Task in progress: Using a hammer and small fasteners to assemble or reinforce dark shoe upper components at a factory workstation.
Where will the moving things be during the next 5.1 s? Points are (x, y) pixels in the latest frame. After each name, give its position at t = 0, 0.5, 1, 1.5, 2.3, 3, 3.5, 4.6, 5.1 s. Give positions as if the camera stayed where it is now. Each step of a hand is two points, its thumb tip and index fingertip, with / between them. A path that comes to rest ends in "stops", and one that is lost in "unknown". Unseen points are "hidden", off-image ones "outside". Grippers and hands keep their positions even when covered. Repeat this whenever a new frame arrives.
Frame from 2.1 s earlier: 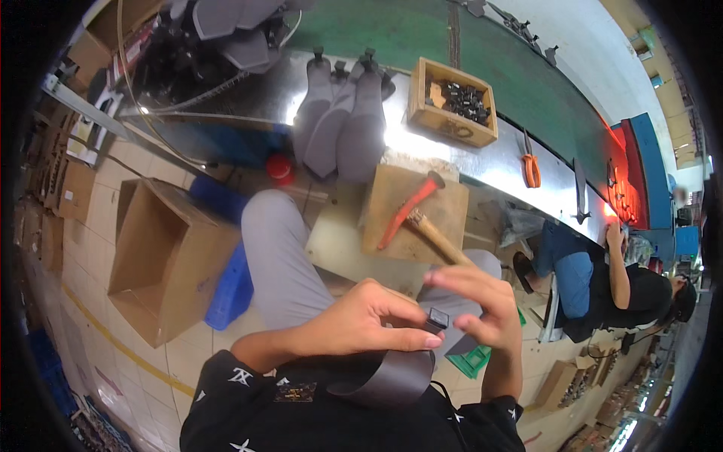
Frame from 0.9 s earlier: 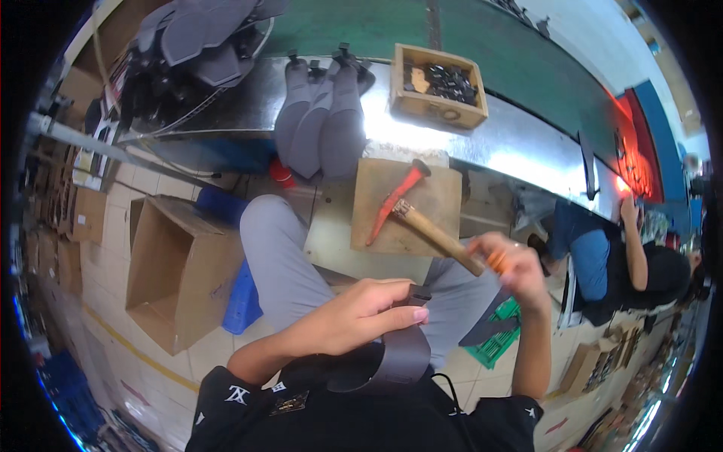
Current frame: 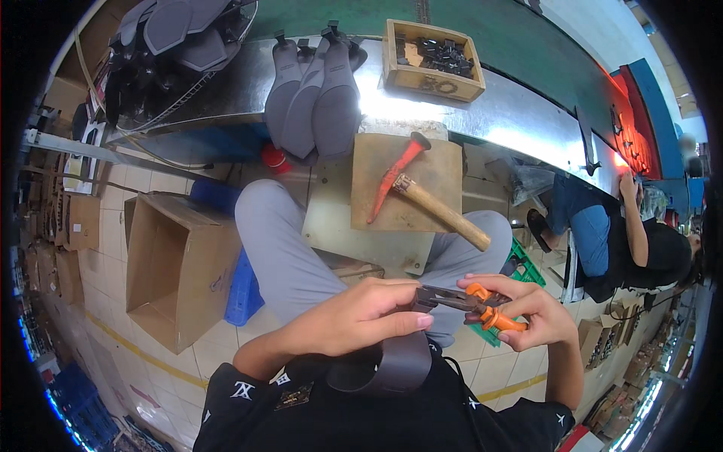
orange-handled pliers: (474, 305) (480, 311) (477, 312) (492, 308) (463, 304) (454, 297) (453, 310) (456, 314) (534, 152)
dark gray heeled shoe sole: (401, 356) (402, 361) (406, 366) (405, 363) (393, 352) (387, 355) (381, 360) (386, 366) (378, 371)
left hand: (430, 321)/(420, 323) (428, 323)/(423, 327) (433, 329)/(412, 325) (427, 332)/(419, 325) (411, 314)/(409, 308) (411, 317)/(400, 309) (407, 323)/(372, 320) (398, 331)/(398, 336) (406, 328)/(409, 333)
right hand: (504, 342)/(479, 326) (509, 350)/(489, 332) (504, 350)/(493, 332) (509, 344)/(491, 334) (471, 329)/(468, 319) (473, 325)/(469, 309) (453, 339)/(469, 325) (458, 341)/(475, 326) (523, 171)/(530, 174)

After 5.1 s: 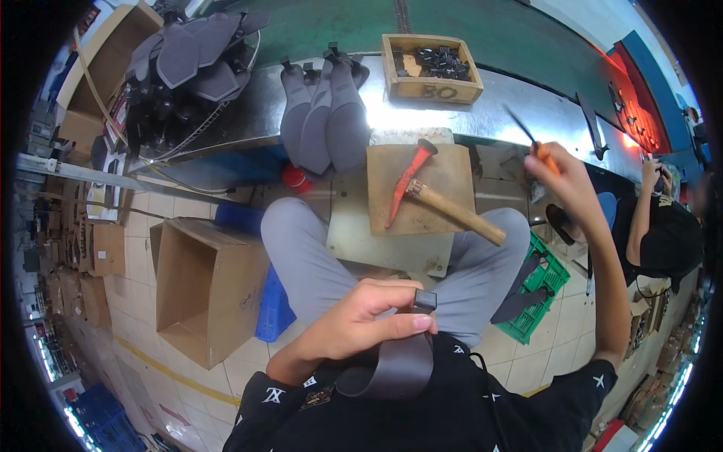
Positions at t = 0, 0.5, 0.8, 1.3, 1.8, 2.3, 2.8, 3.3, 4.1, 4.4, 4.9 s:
orange-handled pliers: (537, 145) (531, 112) stops
dark gray heeled shoe sole: (401, 364) (427, 368) (437, 379) (438, 385) (444, 381) (437, 374) (440, 373) (437, 371) (438, 382) (438, 339) (529, 302)
left hand: (425, 320)/(429, 327) (455, 320)/(456, 329) (476, 341)/(472, 338) (478, 339)/(472, 354) (463, 343)/(466, 331) (456, 332)/(458, 338) (445, 336)/(434, 329) (446, 330)/(454, 313) (446, 340)/(448, 329) (448, 298)/(455, 277) (546, 245)/(566, 207)
right hand: (529, 165)/(537, 167) (516, 160)/(494, 149) (515, 332)/(461, 308) (507, 323)/(455, 315) (458, 329)/(444, 314) (480, 314)/(435, 295) (445, 307)/(428, 297) (462, 319)/(424, 302) (449, 323)/(429, 320) (463, 318)/(446, 265) (538, 293)/(546, 294)

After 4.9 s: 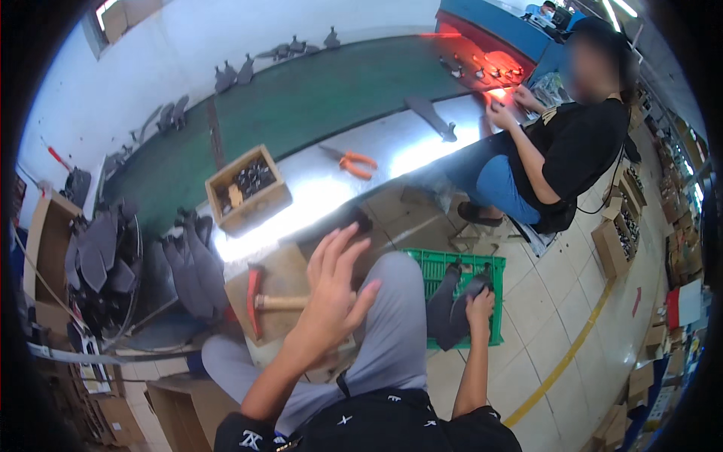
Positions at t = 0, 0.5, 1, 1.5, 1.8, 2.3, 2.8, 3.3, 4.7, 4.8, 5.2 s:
red-headed hammer with wooden handle: (275, 303) (275, 303) (275, 303) (408, 289) (417, 281) (384, 267) (343, 242) (320, 293) (259, 254) (255, 260) (240, 249)
dark gray heeled shoe sole: (429, 118) (431, 113) (187, 350) (257, 332) (258, 333) (258, 333) (258, 333) (258, 333) (291, 318) stops
small black heel tip: hidden hidden hidden hidden hidden hidden (239, 293) (255, 345) (252, 267) stops
left hand: (375, 287)/(367, 245) (283, 285)/(270, 256) (216, 349)/(132, 316) (251, 257)/(238, 248) (236, 189)/(234, 186) (230, 185)/(226, 175) (232, 301)/(227, 287) (261, 356)/(202, 330) (258, 277)/(249, 262) stops
right hand: (476, 293)/(486, 288) (434, 119)/(444, 119) (282, 322)/(285, 251) (388, 305)/(393, 291) (394, 296)/(388, 295) (362, 284)/(355, 280) (286, 287)/(277, 261) (270, 349)/(265, 333) (264, 267)/(256, 254) (265, 269)/(257, 257) (260, 272)/(257, 262)

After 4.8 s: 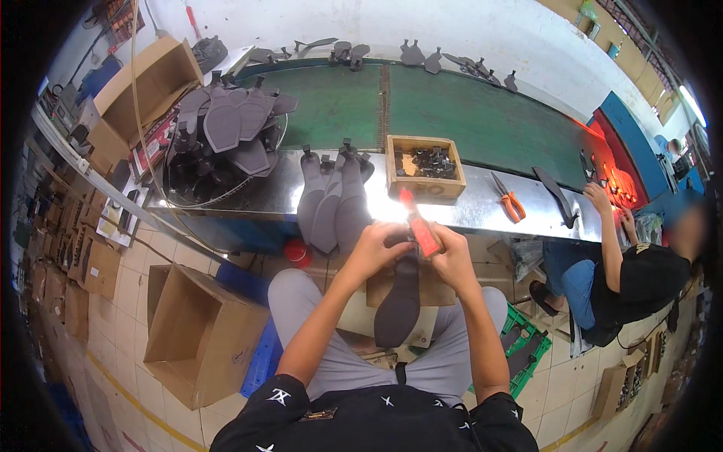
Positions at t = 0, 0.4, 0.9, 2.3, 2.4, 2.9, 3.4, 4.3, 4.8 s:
orange-handled pliers: (508, 198) (508, 198) (508, 198) (508, 198) (508, 198) (508, 198) (514, 194) (454, 324) (455, 331)
red-headed hammer with wooden handle: (424, 233) (433, 217) (466, 243) (409, 251) stops
dark gray heeled shoe sole: (400, 296) (402, 297) (400, 300) (404, 413) (409, 427) (407, 438) (407, 371) (406, 389) (409, 390)
small black heel tip: (407, 235) (409, 236) (410, 239) (437, 359) (445, 377) (432, 378) (398, 307) (418, 325) (416, 328)
left hand: (409, 247)/(408, 229) (409, 246)/(409, 232) (407, 250)/(407, 233) (426, 377)/(440, 382) (426, 394)/(441, 403) (412, 397)/(413, 395) (398, 321)/(405, 331) (415, 343)/(421, 347) (416, 343)/(418, 350)
right hand: (423, 244)/(421, 230) (430, 246)/(432, 236) (456, 284)/(467, 255) (440, 374)/(428, 351) (446, 387)/(431, 365) (449, 387)/(425, 360) (519, 199)/(519, 209) (476, 347)/(466, 328) (465, 363)/(472, 341)

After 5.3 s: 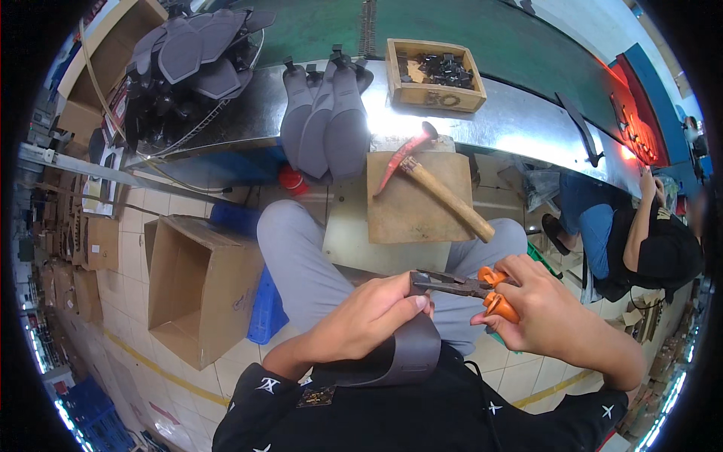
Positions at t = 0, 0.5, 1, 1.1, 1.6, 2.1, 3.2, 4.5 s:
orange-handled pliers: (474, 288) (530, 147) (538, 118) stops
red-headed hammer with wooden handle: (419, 174) (419, 174) (419, 174) (419, 174) (419, 174) (419, 174) (446, 202) (537, 287)
dark gray heeled shoe sole: (411, 350) (404, 357) (332, 140) (323, 122) (325, 119) (311, 144) stops
dark gray heeled shoe sole: (581, 128) (581, 128) (581, 128) (581, 128) (586, 117) (479, 182) (442, 155) (322, 286)
square tan mat: (419, 198) (419, 198) (419, 198) (419, 198) (419, 198) (419, 198) (419, 198) (372, 284)
left hand: (420, 300)/(421, 308) (426, 307)/(432, 324) (324, 68)/(323, 54) (302, 58)/(284, 39) (348, 117)/(317, 80) (482, 207)/(473, 138) (408, 112)/(393, 117) (344, 266)/(331, 260)
right hand: (488, 325)/(499, 301) (538, 157)/(532, 175) (507, 146)/(513, 137) (517, 166)/(524, 159) (598, 137)/(601, 136) (481, 181)/(479, 136) (470, 249)/(502, 226) (503, 287)/(488, 294)

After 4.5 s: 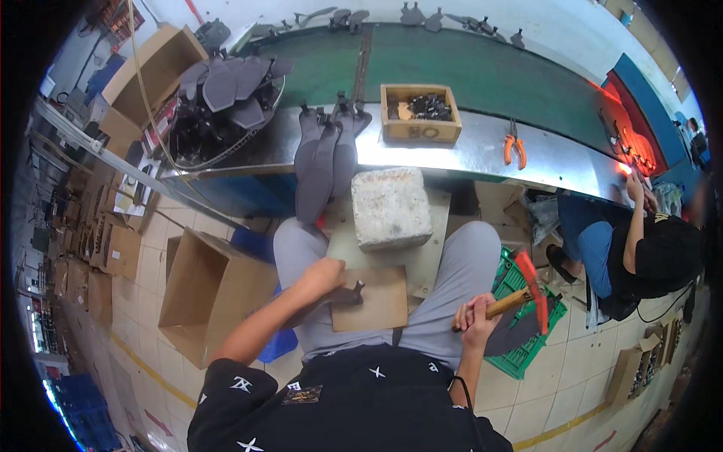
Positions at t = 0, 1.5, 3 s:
red-headed hammer with wooden handle: (521, 296) (545, 287) (487, 172)
dark gray heeled shoe sole: (325, 298) (372, 237) (368, 254)
square tan mat: (369, 298) (409, 201) (388, 192)
left hand: (346, 281)/(335, 275) (370, 161)/(365, 158) (422, 184)/(408, 148)
right hand: (487, 297)/(474, 306) (504, 285)/(499, 287) (440, 189)/(444, 176)

